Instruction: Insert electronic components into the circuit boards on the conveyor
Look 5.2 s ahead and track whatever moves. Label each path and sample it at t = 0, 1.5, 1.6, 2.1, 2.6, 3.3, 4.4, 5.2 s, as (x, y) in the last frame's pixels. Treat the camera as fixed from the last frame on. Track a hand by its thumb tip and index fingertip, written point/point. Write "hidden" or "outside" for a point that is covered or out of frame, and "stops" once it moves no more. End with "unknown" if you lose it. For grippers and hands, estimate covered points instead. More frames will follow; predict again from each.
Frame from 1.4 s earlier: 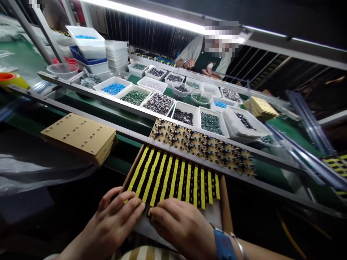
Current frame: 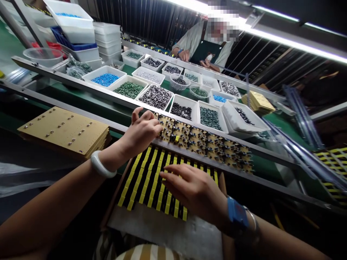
small yellow transformer: (164, 176) (178, 130) stops
small yellow transformer: hidden (132, 168) (138, 150) (161, 123) (162, 125) (161, 125) hidden (161, 125)
small yellow transformer: hidden hidden hidden hidden (156, 205) (163, 210) (181, 123) (179, 124)
left hand: (157, 131)/(161, 133) (126, 172)/(133, 165) (136, 154)/(139, 146) (160, 125)/(164, 123) (160, 123)/(164, 126) (157, 122)/(166, 126) (154, 132)/(169, 128) (179, 226)/(176, 221)
right hand: (167, 181)/(161, 175) (181, 133)/(178, 129) (180, 133)/(177, 128) (181, 134)/(176, 131) (162, 211)/(158, 206) (169, 220)/(164, 220) (182, 126)/(183, 124) (179, 125)/(178, 125)

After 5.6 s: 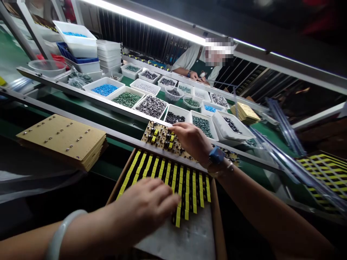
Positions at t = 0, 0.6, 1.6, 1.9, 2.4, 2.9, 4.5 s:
small yellow transformer: (179, 200) (158, 125) stops
small yellow transformer: hidden (161, 212) (199, 159) (192, 134) (189, 134) (190, 137) (190, 137)
left hand: (166, 205)/(177, 199) (155, 127)/(159, 122) (158, 124)/(166, 125) (167, 132)/(182, 136) (177, 186)/(182, 189) (171, 165)/(178, 165) (149, 203)/(171, 200)
right hand: (177, 132)/(167, 132) (163, 242)/(166, 219) (204, 164)/(198, 157) (194, 138)/(193, 134) (191, 139)/(188, 137) (199, 151)/(189, 143) (207, 145)/(203, 141)

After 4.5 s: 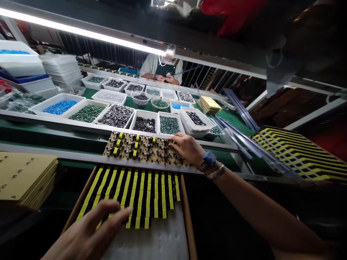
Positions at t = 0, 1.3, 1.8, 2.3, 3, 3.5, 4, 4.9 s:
small yellow transformer: hidden (161, 214) (176, 165) (171, 151) stops
small yellow transformer: hidden hidden hidden (156, 213) (148, 189) (149, 177) (145, 168) (153, 156)
left hand: (106, 225)/(130, 214) (153, 148)/(158, 148) (156, 231)/(160, 225) (148, 227)/(154, 222) (145, 192)/(150, 190) (144, 180)/(147, 175) (144, 172)/(148, 163) (151, 158)/(155, 155)
right hand: (170, 144)/(167, 140) (171, 220)/(161, 213) (179, 171)/(176, 164) (172, 153)/(168, 149) (171, 152)/(168, 152) (186, 150)/(174, 147) (181, 172)/(172, 167) (171, 209)/(168, 201)

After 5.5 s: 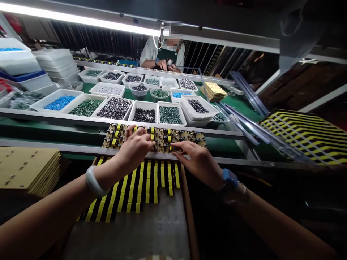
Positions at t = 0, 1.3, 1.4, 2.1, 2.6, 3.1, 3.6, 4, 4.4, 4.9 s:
small yellow transformer: hidden (173, 156) (180, 154) (188, 148) stops
small yellow transformer: hidden (169, 192) (169, 198) (179, 203) (188, 194) (208, 151) stops
small yellow transformer: hidden hidden hidden hidden hidden hidden hidden (178, 158) (186, 142) (186, 140)
left hand: (150, 145)/(153, 147) (171, 158)/(175, 154) (181, 156)/(183, 151) (189, 149)/(190, 149) (185, 148)/(187, 152) (162, 150)/(178, 152) (179, 186)/(180, 189) (179, 161)/(183, 156) (188, 144)/(191, 141) (187, 142)/(190, 140)
right hand: (175, 153)/(171, 146) (172, 198)/(169, 197) (173, 202)/(170, 200) (186, 210)/(180, 200) (195, 203)/(188, 192) (210, 154)/(208, 147) (205, 153)/(201, 148) (199, 162)/(195, 153) (179, 188)/(178, 186) (180, 185)/(180, 186)

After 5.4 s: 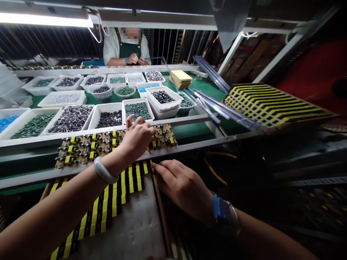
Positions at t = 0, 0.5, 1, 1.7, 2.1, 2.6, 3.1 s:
small yellow transformer: (152, 167) (169, 131) (169, 133) (169, 133) (169, 133) (169, 133) hidden
small yellow transformer: hidden hidden hidden (154, 141) (143, 126) (150, 128) (151, 128)
small yellow transformer: hidden hidden hidden hidden (141, 163) (146, 164) (167, 126)
left hand: (149, 135)/(153, 137) (150, 138)/(154, 138) (143, 170)/(147, 176) (149, 140)/(158, 138) (148, 128)/(148, 124) (149, 129)/(152, 128) (150, 128)/(153, 130)
right hand: (159, 175)/(152, 166) (172, 134)/(167, 128) (170, 134)/(165, 131) (166, 142)/(158, 139) (146, 169)/(142, 165) (147, 168)/(147, 167) (168, 131)/(165, 126)

